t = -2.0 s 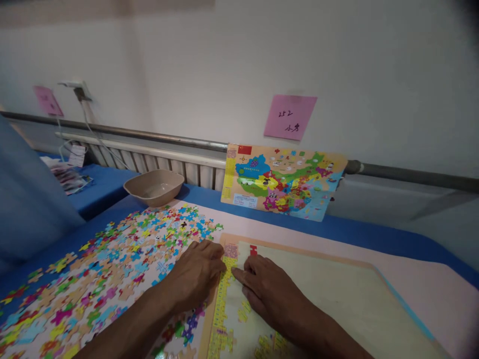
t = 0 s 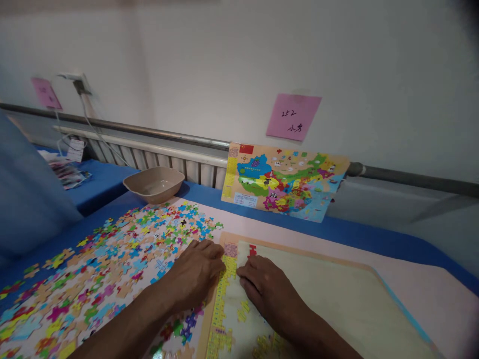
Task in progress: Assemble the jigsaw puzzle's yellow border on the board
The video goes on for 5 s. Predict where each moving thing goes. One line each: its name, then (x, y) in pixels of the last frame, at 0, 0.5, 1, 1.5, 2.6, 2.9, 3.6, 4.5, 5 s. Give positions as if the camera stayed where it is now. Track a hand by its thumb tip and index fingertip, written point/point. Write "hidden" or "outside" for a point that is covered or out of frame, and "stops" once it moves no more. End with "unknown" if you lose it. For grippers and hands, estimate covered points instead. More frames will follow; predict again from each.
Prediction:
left hand: (219, 272)/(218, 281) (219, 272)/(218, 280) (218, 272)/(217, 281) (219, 268)/(225, 275) (218, 270)/(223, 279) (219, 271)/(219, 281) (220, 271)/(220, 281) (216, 271)/(221, 280) (210, 262)/(208, 275)
right hand: (244, 278)/(239, 284) (242, 271)/(241, 281) (244, 272)/(241, 281) (245, 273)/(242, 279) (243, 271)/(241, 280) (241, 278)/(241, 282) (239, 278)/(238, 278) (238, 271)/(239, 280) (237, 270)/(239, 280)

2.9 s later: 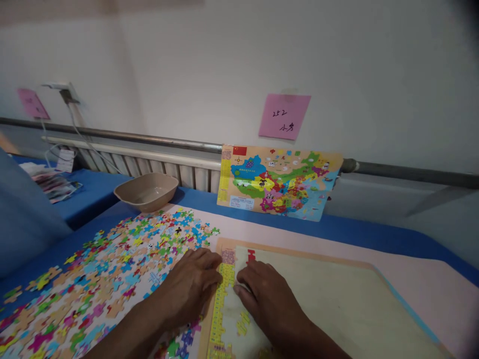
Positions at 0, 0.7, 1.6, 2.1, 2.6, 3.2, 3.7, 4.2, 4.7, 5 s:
left hand: (216, 281)/(217, 291) (216, 280)/(218, 291) (213, 281)/(218, 290) (206, 272)/(204, 286) (171, 202)/(173, 212) (198, 232)/(196, 237) (220, 280)/(220, 288) (218, 279)/(219, 289) (225, 269)/(224, 281) (225, 267)/(224, 280)
right hand: (240, 286)/(240, 290) (238, 285)/(236, 286) (236, 278)/(237, 289) (235, 278)/(237, 289) (232, 278)/(237, 291) (235, 278)/(236, 288) (234, 279)/(237, 288) (242, 278)/(235, 282) (242, 276)/(233, 279) (242, 277)/(237, 281)

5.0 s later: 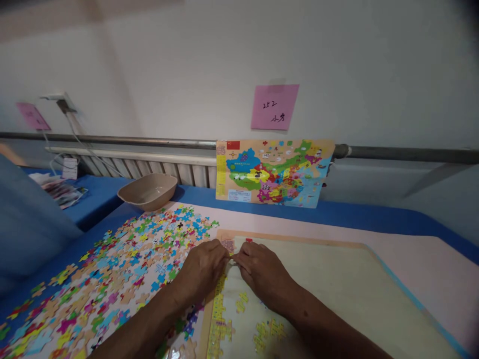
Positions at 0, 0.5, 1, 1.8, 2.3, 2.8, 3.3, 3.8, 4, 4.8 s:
yellow jigsaw piece: (230, 256) (229, 258) (227, 260) (226, 261) (231, 259) (229, 262) (228, 262) (224, 266) stops
left hand: (224, 255)/(224, 267) (212, 251)/(216, 260) (215, 259)/(222, 269) (211, 262)/(219, 267) (208, 266)/(214, 270) (208, 266)/(213, 271) (210, 266)/(214, 271) (212, 267)/(216, 272) (213, 269)/(215, 276) (219, 265)/(213, 276)
right hand: (242, 263)/(237, 267) (238, 260)/(234, 265) (230, 262)/(231, 258) (231, 269)/(224, 260) (239, 264)/(234, 260) (235, 268)/(233, 266) (235, 267)/(231, 264) (230, 269)/(223, 267) (231, 268)/(223, 263) (233, 271)/(231, 271)

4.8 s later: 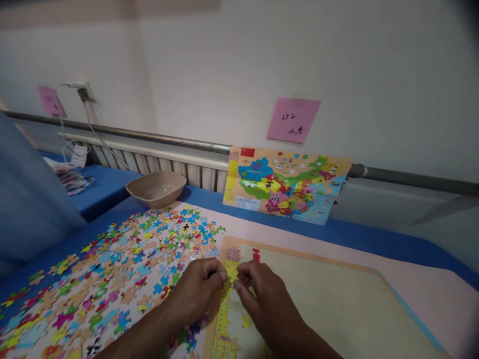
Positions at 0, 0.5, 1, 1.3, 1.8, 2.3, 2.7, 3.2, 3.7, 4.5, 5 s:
yellow jigsaw piece: (231, 275) (233, 273) (233, 275) (233, 278) (246, 269) (242, 273) (234, 282) (233, 281) (232, 279) (231, 279) (244, 267)
left hand: (227, 275)/(220, 285) (227, 271)/(219, 283) (227, 273)/(221, 284) (228, 277)/(223, 287) (216, 264)/(215, 276) (216, 272)/(218, 282) (224, 280)/(227, 285) (224, 277)/(225, 284) (225, 275)/(225, 282) (222, 278)/(220, 285) (219, 268)/(218, 277)
right hand: (241, 282)/(238, 282) (240, 274)/(234, 271) (242, 270)/(234, 270) (238, 278)/(238, 274) (248, 266)/(246, 264) (246, 267)/(247, 269) (238, 274)/(242, 276) (237, 281)/(238, 280) (235, 281)/(235, 279) (242, 286)/(233, 278) (253, 272)/(246, 268)

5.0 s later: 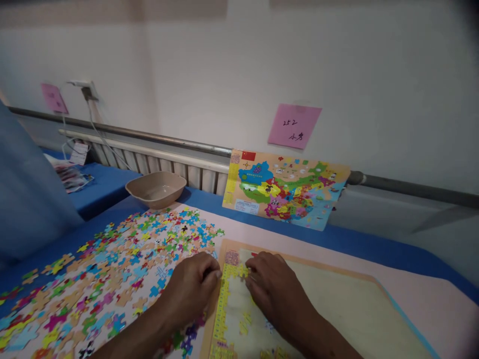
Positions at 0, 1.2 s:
left hand: (217, 271)/(216, 280) (218, 291)/(220, 304)
right hand: (251, 277)/(244, 272) (255, 282)/(256, 283)

